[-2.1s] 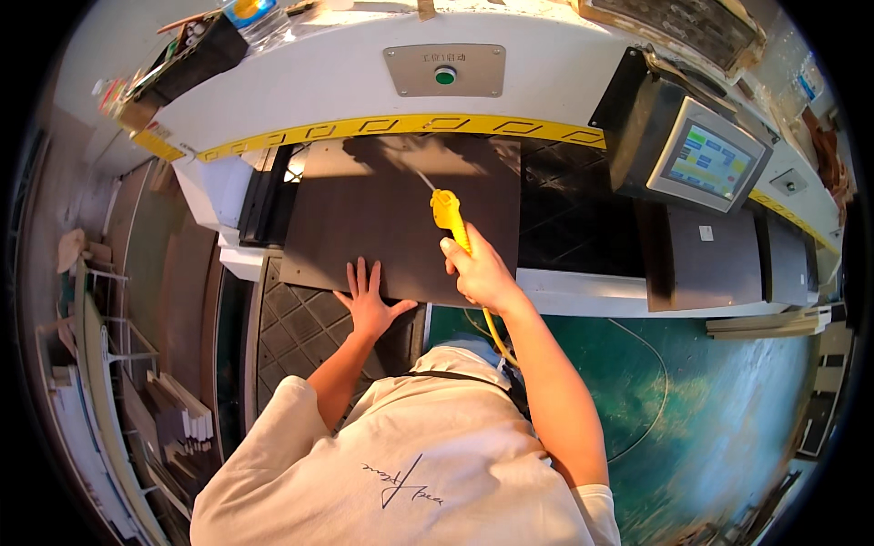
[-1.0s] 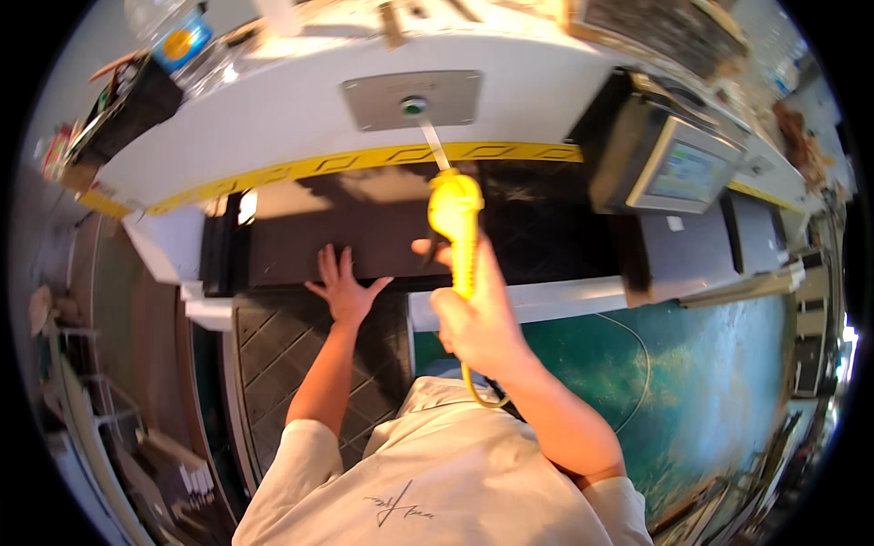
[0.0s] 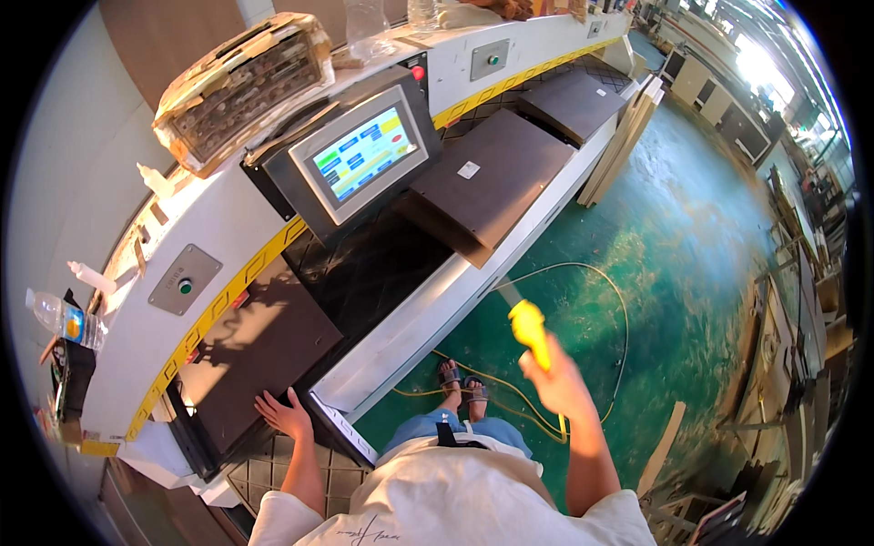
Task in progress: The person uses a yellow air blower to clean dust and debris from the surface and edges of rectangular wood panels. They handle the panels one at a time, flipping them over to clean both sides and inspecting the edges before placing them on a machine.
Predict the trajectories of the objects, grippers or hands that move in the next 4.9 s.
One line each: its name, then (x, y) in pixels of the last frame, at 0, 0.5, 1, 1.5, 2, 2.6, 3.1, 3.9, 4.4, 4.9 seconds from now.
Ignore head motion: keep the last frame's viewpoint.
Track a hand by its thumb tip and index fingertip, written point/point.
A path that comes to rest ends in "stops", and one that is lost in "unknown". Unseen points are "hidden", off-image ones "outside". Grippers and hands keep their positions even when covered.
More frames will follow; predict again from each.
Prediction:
yellow air blower gun with hose: (530, 329) (570, 327) (473, 379) (495, 420) (533, 371) (500, 368) (483, 384) (501, 389) (508, 399) (507, 390)
right hand: (525, 362)/(530, 345) (556, 363)/(550, 332) (484, 386)/(460, 394) (516, 416)/(512, 423) (532, 398)/(523, 399) (506, 387)/(486, 376) (499, 383)/(467, 394) (514, 400)/(500, 414) (527, 398)/(521, 414) (525, 395)/(517, 413)

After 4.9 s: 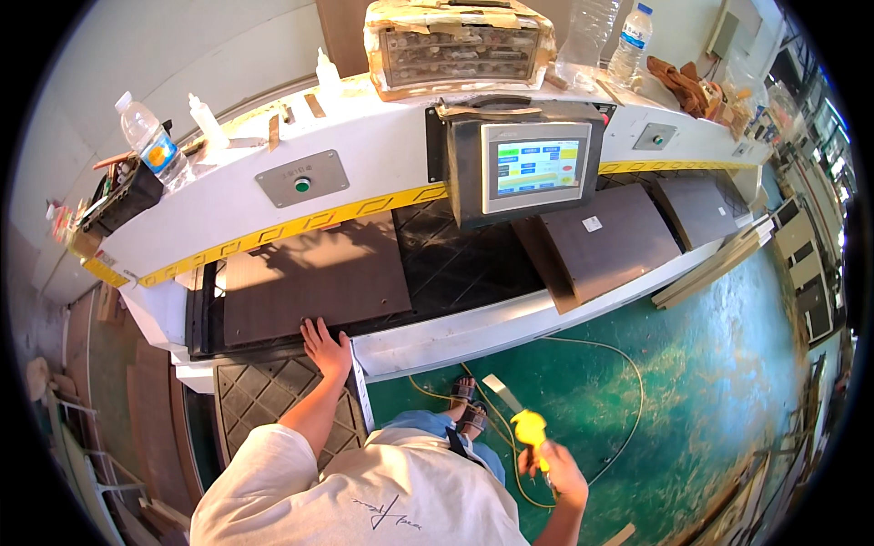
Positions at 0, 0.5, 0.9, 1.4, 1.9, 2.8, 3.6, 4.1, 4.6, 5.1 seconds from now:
yellow air blower gun with hose: (530, 430) (530, 432) (523, 434) (520, 426) (485, 431) (486, 424) (486, 385) (428, 252) (329, 336) (354, 323)
dark brown wood panel: (315, 278) (315, 279) (314, 279) (314, 279) (313, 282) (311, 284) (338, 307) (366, 334) (371, 330) (378, 332)
left hand: (340, 333)/(317, 317) (341, 333)/(319, 317) (342, 333)/(319, 318) (343, 333)/(320, 318) (346, 334)/(322, 310) (332, 333)/(312, 313) (369, 348)/(363, 357) (287, 335)/(266, 323) (288, 344)/(256, 326) (291, 351)/(262, 335)
right hand: (543, 442)/(525, 454) (544, 441)/(522, 454) (544, 438)/(525, 453) (533, 437)/(513, 450) (503, 430)/(493, 449) (500, 429)/(494, 449) (497, 390)/(483, 410) (426, 258)/(429, 280) (332, 338)/(348, 352) (362, 327)/(372, 343)

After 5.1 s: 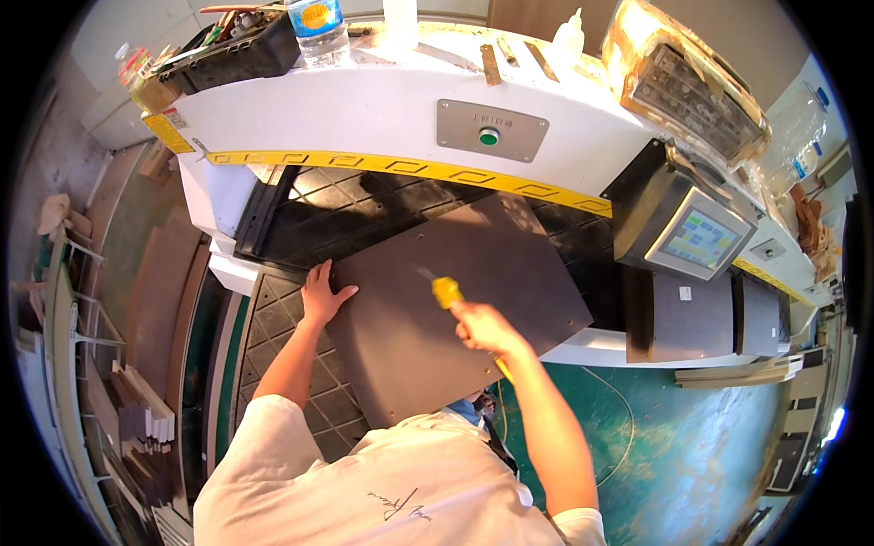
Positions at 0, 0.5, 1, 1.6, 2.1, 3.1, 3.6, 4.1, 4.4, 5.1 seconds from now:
yellow air blower gun with hose: (447, 293) (454, 367) (538, 334) (499, 350) (534, 268) (499, 373) (508, 423) (641, 442) (645, 454) (595, 457)
dark brown wood panel: (451, 303) (406, 298) (400, 290) (408, 243) (408, 234) (419, 226) stops
left hand: (352, 288)/(324, 259) (309, 318)/(280, 300) (396, 421)/(380, 397) (399, 314)/(367, 271) (409, 288)/(377, 248) (391, 272)/(369, 238) (391, 268)/(367, 242) (392, 268)/(372, 246) stops
right hand: (455, 303)/(456, 321) (445, 398)/(441, 386) (510, 361)/(510, 349) (485, 366)/(488, 359) (520, 326)/(518, 282) (493, 409)/(485, 392) (520, 446)/(508, 448) (634, 444)/(634, 451) (637, 455)/(637, 462) (586, 462)/(580, 465)

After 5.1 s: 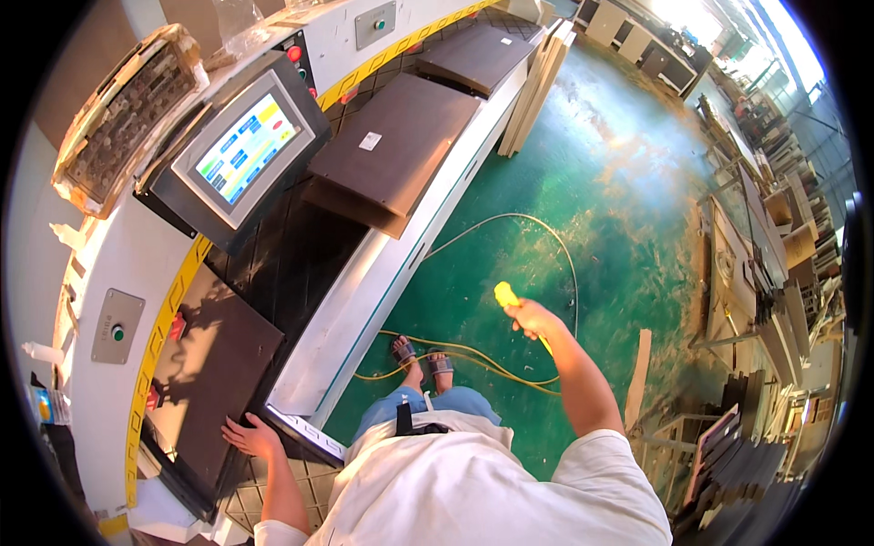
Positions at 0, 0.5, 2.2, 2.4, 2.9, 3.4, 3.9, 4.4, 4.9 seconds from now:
yellow air blower gun with hose: (507, 296) (504, 314) outside (532, 522) (542, 413) (536, 378) (512, 366) (479, 373) (446, 354)
dark brown wood panel: (212, 373) hidden (197, 361) (201, 353) (201, 362) (206, 364) (212, 378) (219, 382) (221, 381)
right hand: (506, 308)/(510, 313) (508, 322)/(512, 325) outside (520, 530)/(517, 532) (543, 425)/(530, 417) (527, 387)/(536, 388) (510, 372)/(513, 380) (483, 383)/(489, 389) (453, 380)/(445, 383)

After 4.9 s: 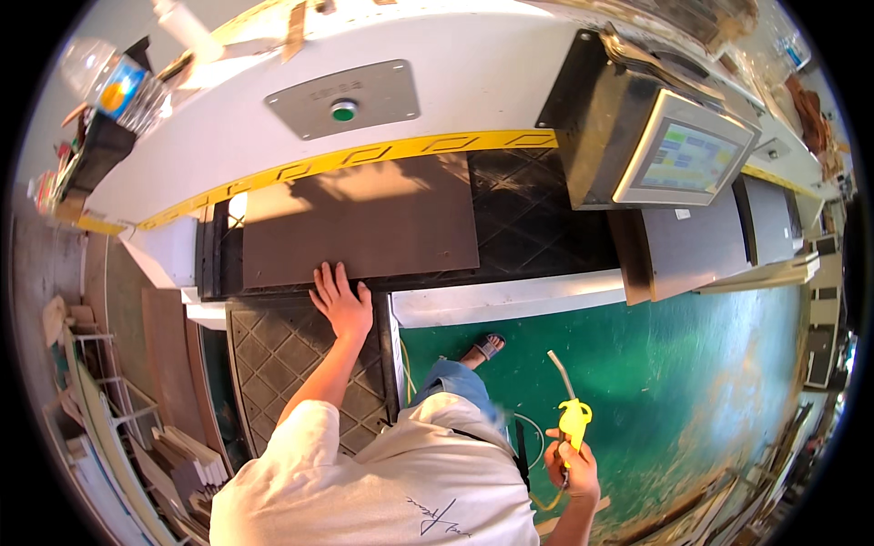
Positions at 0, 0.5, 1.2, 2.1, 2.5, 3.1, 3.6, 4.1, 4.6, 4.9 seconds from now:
yellow air blower gun with hose: (574, 423) (588, 412) (549, 434) (541, 412) (537, 365) (428, 258) (332, 316) (518, 248) (572, 413) (535, 398)
dark brown wood panel: (362, 221) (359, 218) (355, 214) (359, 211) (385, 274) (387, 302) (389, 302) (387, 302) (398, 308) (442, 329)
left hand: (358, 283)/(336, 263) (362, 279)/(340, 257) (367, 278)/(346, 253) (366, 273)/(350, 256) (420, 353)/(409, 341) (439, 384)/(430, 371) (439, 387)/(433, 358) (437, 382)/(435, 358) (405, 385)/(421, 349) (314, 405)/(327, 363)
right hand: (558, 446)/(544, 436) (565, 436)/(554, 427) (538, 458)/(530, 442) (553, 426)/(524, 416) (542, 380)/(527, 381) (432, 269)/(437, 278) (336, 333)/(351, 331) (509, 269)/(508, 273) (582, 424)/(561, 430) (541, 422)/(520, 408)

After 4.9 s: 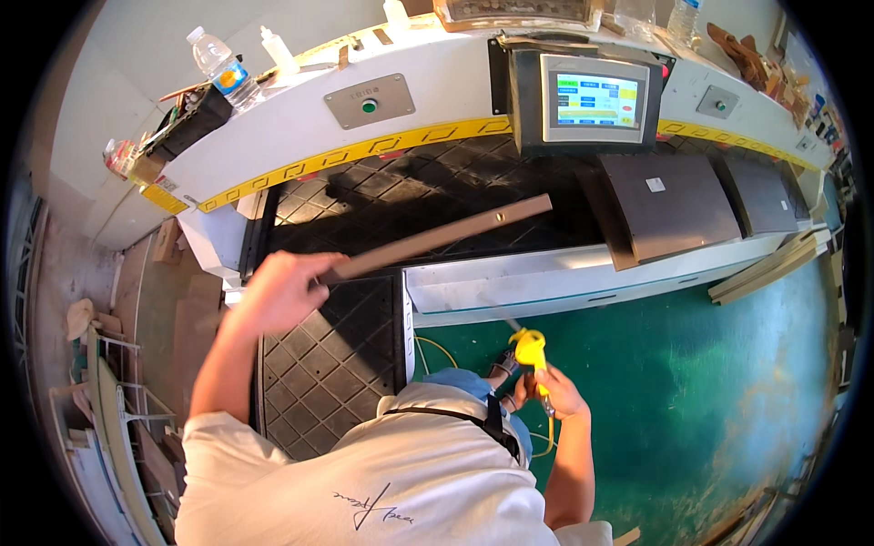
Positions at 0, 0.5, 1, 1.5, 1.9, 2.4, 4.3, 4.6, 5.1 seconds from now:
yellow air blower gun with hose: (531, 354) (563, 235) (534, 197) (641, 381) (559, 465) outside (463, 501) (412, 521) (196, 454)
dark brown wood panel: (430, 239) (387, 202) (390, 209) (514, 321) (585, 369) (553, 341) (559, 350) hidden hidden
left hand: (326, 293)/(343, 260) (253, 216)/(241, 202) (281, 271)/(273, 257) (327, 310)/(342, 270) (563, 361)/(557, 341) (530, 341)/(529, 333) (574, 359)/(571, 357) (578, 461)/(582, 460) outside
right hand: (538, 376)/(518, 367) (534, 224)/(548, 200) (507, 194)/(516, 193) (643, 363)/(630, 357) (554, 459)/(558, 460) (475, 537)/(473, 537) (433, 497)/(432, 496) (395, 512)/(385, 508) (215, 470)/(217, 471)

